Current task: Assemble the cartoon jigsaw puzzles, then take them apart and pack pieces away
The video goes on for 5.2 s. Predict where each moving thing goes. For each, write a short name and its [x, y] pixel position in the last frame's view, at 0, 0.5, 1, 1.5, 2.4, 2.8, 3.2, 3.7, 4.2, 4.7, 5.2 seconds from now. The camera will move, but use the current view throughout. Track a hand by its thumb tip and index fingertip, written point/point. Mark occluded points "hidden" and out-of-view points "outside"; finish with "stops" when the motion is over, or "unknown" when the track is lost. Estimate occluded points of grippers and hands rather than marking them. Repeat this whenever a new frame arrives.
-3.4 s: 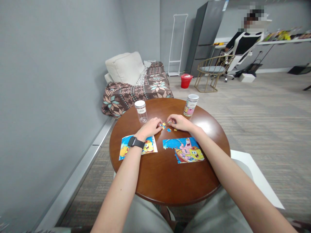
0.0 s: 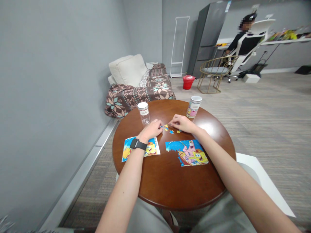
right hand: [171, 125]/[168, 125] [173, 125]/[172, 125] [174, 125]/[171, 126] [174, 125]/[171, 124] [174, 125]/[173, 127] [170, 127]/[172, 127] [171, 120]/[174, 127] [172, 121]/[168, 123] [173, 122]/[169, 123] [172, 123]/[168, 123] [174, 125]/[169, 126]

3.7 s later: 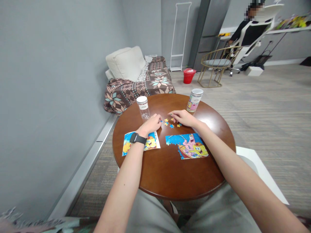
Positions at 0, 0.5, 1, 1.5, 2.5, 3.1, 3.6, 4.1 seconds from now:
right hand: [172, 116]/[168, 117] [173, 117]/[169, 118] [172, 117]/[168, 118] [173, 119]/[169, 120] [172, 124]/[170, 123] stops

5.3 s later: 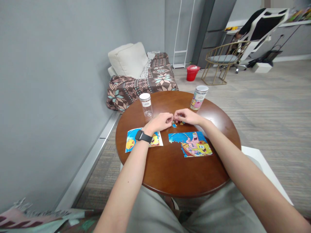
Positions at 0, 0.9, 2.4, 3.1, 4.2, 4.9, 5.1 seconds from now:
yellow and blue puzzle piece: [173, 121] [172, 122] [171, 143] stops
left hand: [170, 123]/[171, 124] [169, 122]/[171, 123] [169, 142]/[170, 143] [172, 143]/[169, 139] stops

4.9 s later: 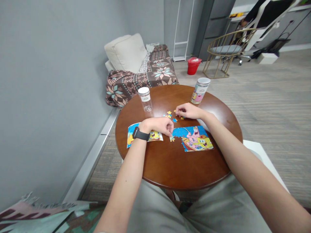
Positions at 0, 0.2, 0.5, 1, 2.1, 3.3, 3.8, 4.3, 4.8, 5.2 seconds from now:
left hand: [171, 138]/[170, 135] [172, 139]/[169, 134] [173, 139]/[169, 134] [173, 139]/[168, 132] [168, 119]/[168, 118] [163, 117]/[164, 117] [162, 117]/[164, 116] [161, 117]/[162, 118] stops
right hand: [177, 114]/[177, 116] [177, 114]/[177, 116] [177, 114]/[178, 117] [176, 114]/[177, 116] [180, 109]/[178, 111] [181, 113]/[179, 111] [185, 111]/[180, 113] [182, 115]/[180, 113] [182, 116]/[181, 115] [184, 117]/[182, 116]

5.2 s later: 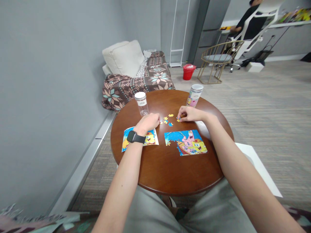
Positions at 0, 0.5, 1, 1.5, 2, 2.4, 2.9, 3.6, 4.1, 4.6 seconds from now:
left hand: [156, 121]/[158, 122] [157, 121]/[158, 122] [158, 121]/[158, 122] [158, 121]/[158, 122] [162, 123]/[159, 122] [161, 123]/[159, 123] [157, 122]/[159, 122] [161, 123]/[160, 123] [160, 123]/[158, 124] [164, 125]/[159, 126]
right hand: [180, 121]/[178, 120] [178, 122]/[177, 120] [176, 119]/[174, 120] [176, 122]/[175, 121] [176, 122]/[174, 121] [176, 122]/[176, 122] [176, 115]/[176, 117] stops

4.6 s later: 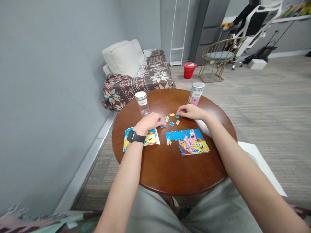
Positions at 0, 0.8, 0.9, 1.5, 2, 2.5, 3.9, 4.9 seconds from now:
left hand: [165, 125]/[160, 126] [164, 124]/[163, 123] [164, 124]/[163, 123] [164, 124]/[163, 125] [168, 123]/[166, 123] [166, 123]/[165, 124] [162, 121]/[162, 121] [165, 121]/[164, 121]
right hand: [177, 114]/[177, 116] [180, 116]/[177, 114] [180, 117]/[177, 115] [182, 116]/[180, 116] [179, 118]/[177, 117] [186, 102]/[185, 109] [184, 117]/[186, 115] [179, 116]/[179, 116]

